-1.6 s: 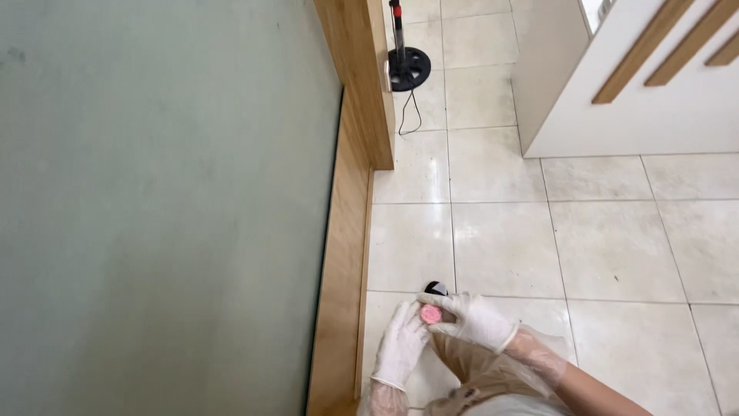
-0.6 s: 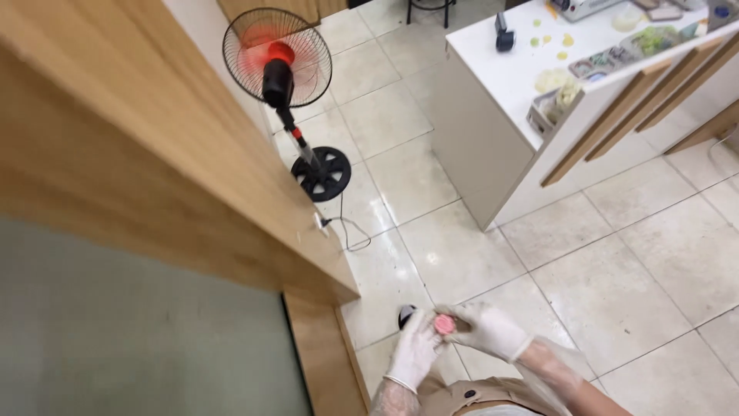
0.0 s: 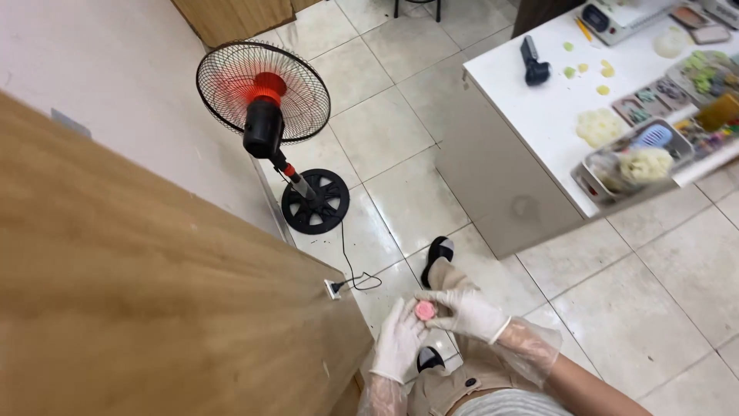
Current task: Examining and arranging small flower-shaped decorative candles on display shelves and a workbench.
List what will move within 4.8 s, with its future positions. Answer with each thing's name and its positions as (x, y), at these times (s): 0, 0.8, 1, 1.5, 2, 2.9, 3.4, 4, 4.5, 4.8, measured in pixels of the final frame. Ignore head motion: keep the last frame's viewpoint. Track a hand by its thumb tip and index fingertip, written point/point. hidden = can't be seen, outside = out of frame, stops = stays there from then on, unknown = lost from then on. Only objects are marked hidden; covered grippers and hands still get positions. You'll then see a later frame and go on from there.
small pink rose candle: (425, 310) (393, 77) (386, 51) outside outside outside outside outside outside outside
left hand: (395, 301)/(419, 295) (373, 60)/(390, 66) (369, 28)/(386, 36) outside outside outside outside outside outside outside
right hand: (427, 326)/(417, 293) (394, 55)/(388, 39) (385, 27)/(382, 8) outside outside outside outside outside outside outside

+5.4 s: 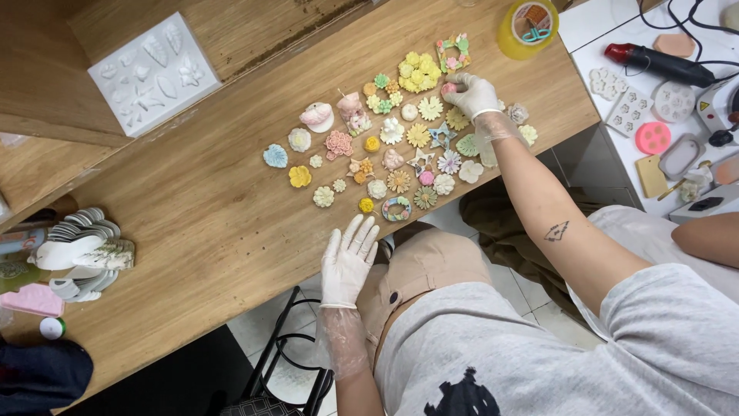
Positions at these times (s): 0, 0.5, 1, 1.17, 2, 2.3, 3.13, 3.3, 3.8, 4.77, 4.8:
left hand: (333, 232)/(359, 217) (342, 232)/(367, 217) (360, 234)/(385, 220) (355, 244)/(379, 228) outside outside outside outside outside outside outside
right hand: (443, 95)/(448, 79) (446, 94)/(452, 78) (465, 88)/(468, 74) (477, 81)/(478, 72) (308, 314)/(305, 310) (272, 414)/(271, 411) outside outside outside outside outside

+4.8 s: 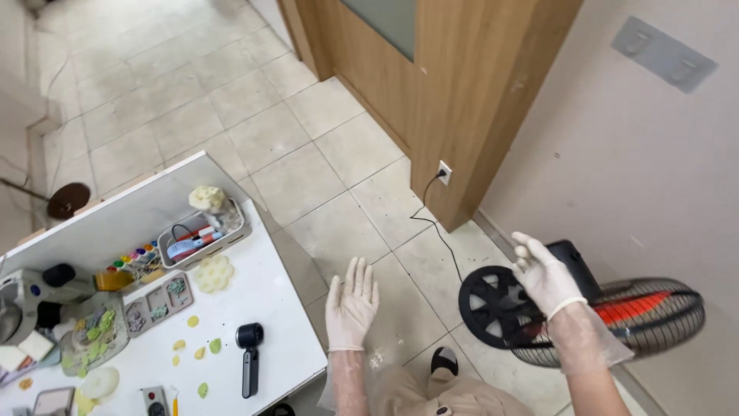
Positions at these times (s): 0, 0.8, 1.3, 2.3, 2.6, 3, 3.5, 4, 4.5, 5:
left hand: (336, 279)/(355, 260) (241, 146)/(253, 132) (199, 105)/(207, 93) (154, 40)/(159, 34) outside outside outside outside outside outside
right hand: (526, 243)/(510, 238) (359, 114)/(352, 114) (336, 59)/(331, 58) outside outside outside outside outside outside outside

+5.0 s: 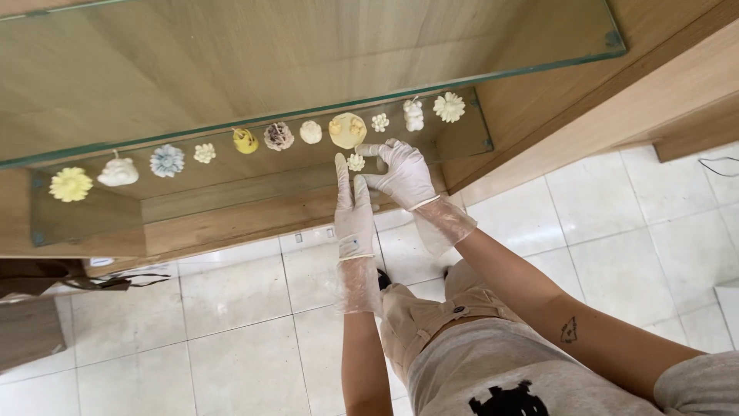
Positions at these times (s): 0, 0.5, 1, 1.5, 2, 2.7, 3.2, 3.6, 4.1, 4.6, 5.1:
small cream flower candle: (356, 162) (377, 171) (505, 209) (726, 268) outside outside outside outside outside outside outside
left hand: (363, 179)/(337, 157) (377, 188)/(366, 165) (496, 208)/(501, 195) (729, 261)/(726, 253) outside outside outside outside outside outside outside
right hand: (362, 181)/(361, 152) (380, 183)/(381, 158) (525, 227)/(533, 199) outside outside outside outside outside outside outside outside

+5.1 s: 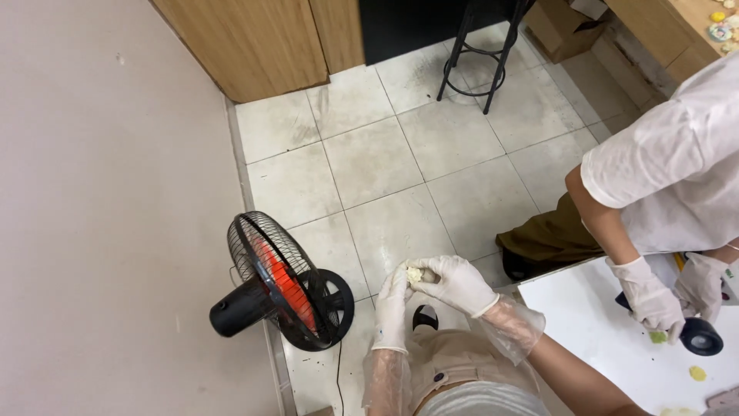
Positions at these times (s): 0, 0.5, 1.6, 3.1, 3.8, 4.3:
small cream flower candle: (415, 274) (435, 177) outside outside outside outside
left hand: (400, 273)/(409, 264) (423, 180)/(432, 182) outside/(487, 10) outside outside outside
right hand: (413, 285)/(411, 268) (434, 170)/(434, 158) outside outside outside outside

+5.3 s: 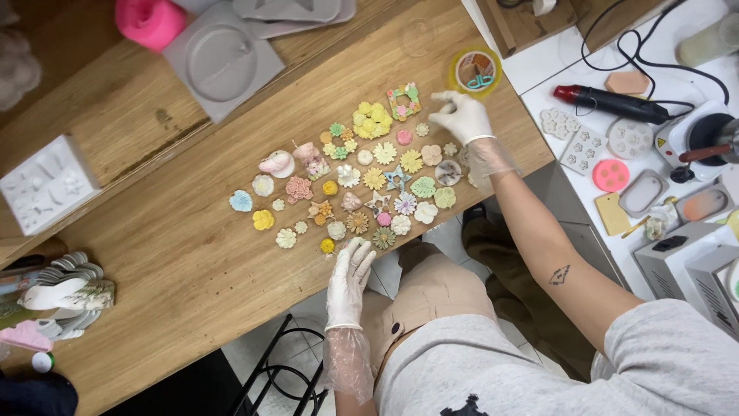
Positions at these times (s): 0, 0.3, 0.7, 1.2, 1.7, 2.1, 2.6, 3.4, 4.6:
left hand: (339, 251)/(357, 240) (296, 295)/(312, 274) outside/(252, 400) outside outside outside outside outside outside
right hand: (432, 122)/(433, 101) (401, 127)/(401, 119) (237, 341)/(230, 334) outside outside outside outside outside outside

